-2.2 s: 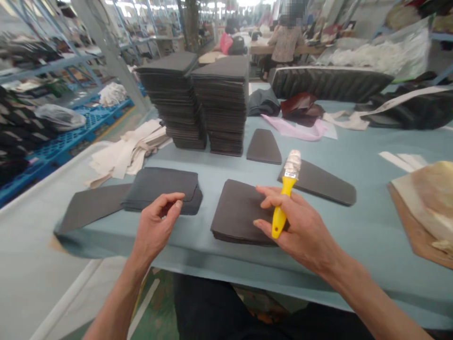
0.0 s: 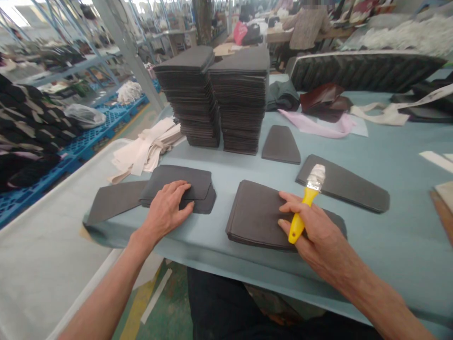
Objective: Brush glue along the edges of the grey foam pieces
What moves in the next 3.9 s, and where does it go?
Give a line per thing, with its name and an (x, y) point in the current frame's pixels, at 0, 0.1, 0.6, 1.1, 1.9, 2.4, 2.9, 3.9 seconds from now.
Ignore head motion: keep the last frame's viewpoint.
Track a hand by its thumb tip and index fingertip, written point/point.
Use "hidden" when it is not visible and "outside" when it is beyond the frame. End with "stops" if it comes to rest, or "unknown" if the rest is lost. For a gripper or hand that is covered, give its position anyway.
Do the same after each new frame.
yellow-handled glue brush: (307, 201) (306, 201) (291, 194) (192, 163) (252, 165) (341, 184) (312, 134) (300, 93)
dark grey fabric piece: (177, 183) (176, 185) (170, 181) (148, 190) (173, 211) (248, 218) (219, 176) (220, 162)
left hand: (193, 202)/(189, 188) (193, 199)/(189, 188) (185, 181)/(179, 174) (167, 188)/(160, 183) unknown
right hand: (283, 221)/(280, 214) (284, 221)/(281, 214) (265, 209)/(266, 209) (160, 180)/(180, 176) (227, 185)/(237, 180) (305, 196)/(316, 193) (283, 155)/(281, 156) (240, 119)/(247, 116)

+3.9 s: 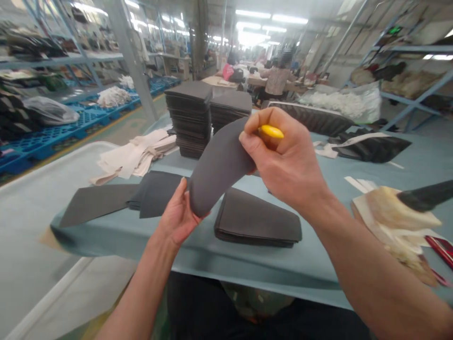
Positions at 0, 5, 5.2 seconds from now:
yellow-handled glue brush: (269, 131) (322, 229) (325, 229)
dark grey fabric piece: (219, 165) (257, 216) (259, 217)
left hand: (191, 177)/(207, 187) (234, 197)/(221, 202) (232, 196)/(219, 201)
right hand: (239, 139)/(244, 138) (299, 227)/(310, 234) (300, 227)/(311, 233)

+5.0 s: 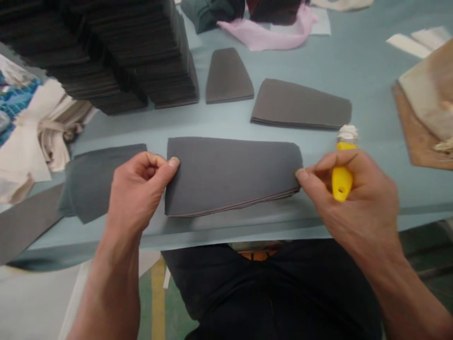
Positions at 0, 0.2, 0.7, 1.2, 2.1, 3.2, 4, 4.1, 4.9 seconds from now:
yellow-handled glue brush: (344, 163) (350, 162) (398, 167) outside (325, 64) (334, 69) outside outside (337, 63)
dark grey fabric piece: (232, 174) (236, 174) (244, 161) stops
left hand: (183, 160)/(168, 176) (180, 161)/(166, 174) (154, 161)/(151, 178) unknown
right hand: (300, 172)/(318, 177) (300, 171)/(321, 175) (337, 173)/(357, 177) unknown

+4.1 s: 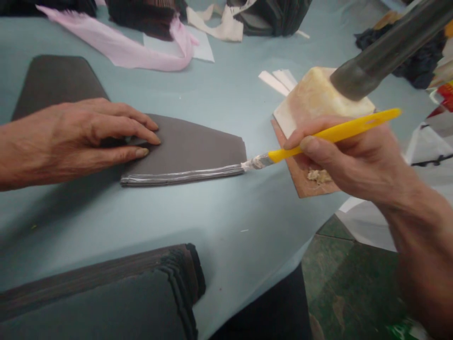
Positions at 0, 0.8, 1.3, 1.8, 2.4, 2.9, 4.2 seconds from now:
yellow-handled glue brush: (317, 141) (189, 144) (309, 140) (227, 141) (236, 85) (173, 69) (180, 86)
right hand: (298, 141)/(292, 154) (145, 158)/(167, 164) (286, 144)/(280, 155) (191, 149)/(190, 164) (205, 78)/(206, 110) (154, 40)/(176, 94) (142, 81)/(173, 106)

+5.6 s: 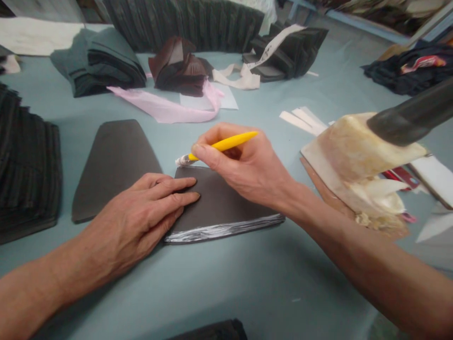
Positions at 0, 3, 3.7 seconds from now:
yellow-handled glue brush: (216, 148) (331, 167) (331, 168)
left hand: (178, 210)/(200, 199) (163, 212)/(195, 196) unknown
right hand: (178, 147)/(199, 159) (306, 162)/(306, 171) (309, 158)/(305, 166)

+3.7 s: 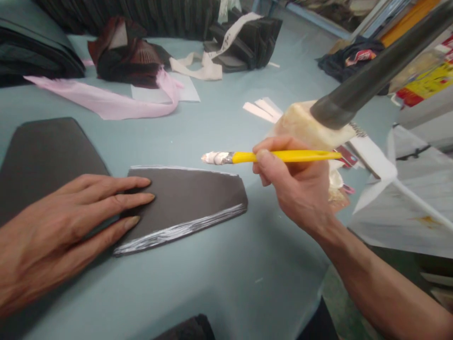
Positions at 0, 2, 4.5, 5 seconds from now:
yellow-handled glue brush: (270, 157) (405, 258) hidden hidden
tapered grey foam piece: (184, 203) (183, 188) hidden hidden
right hand: (250, 149)/(252, 157) (370, 252)/(344, 272) unknown

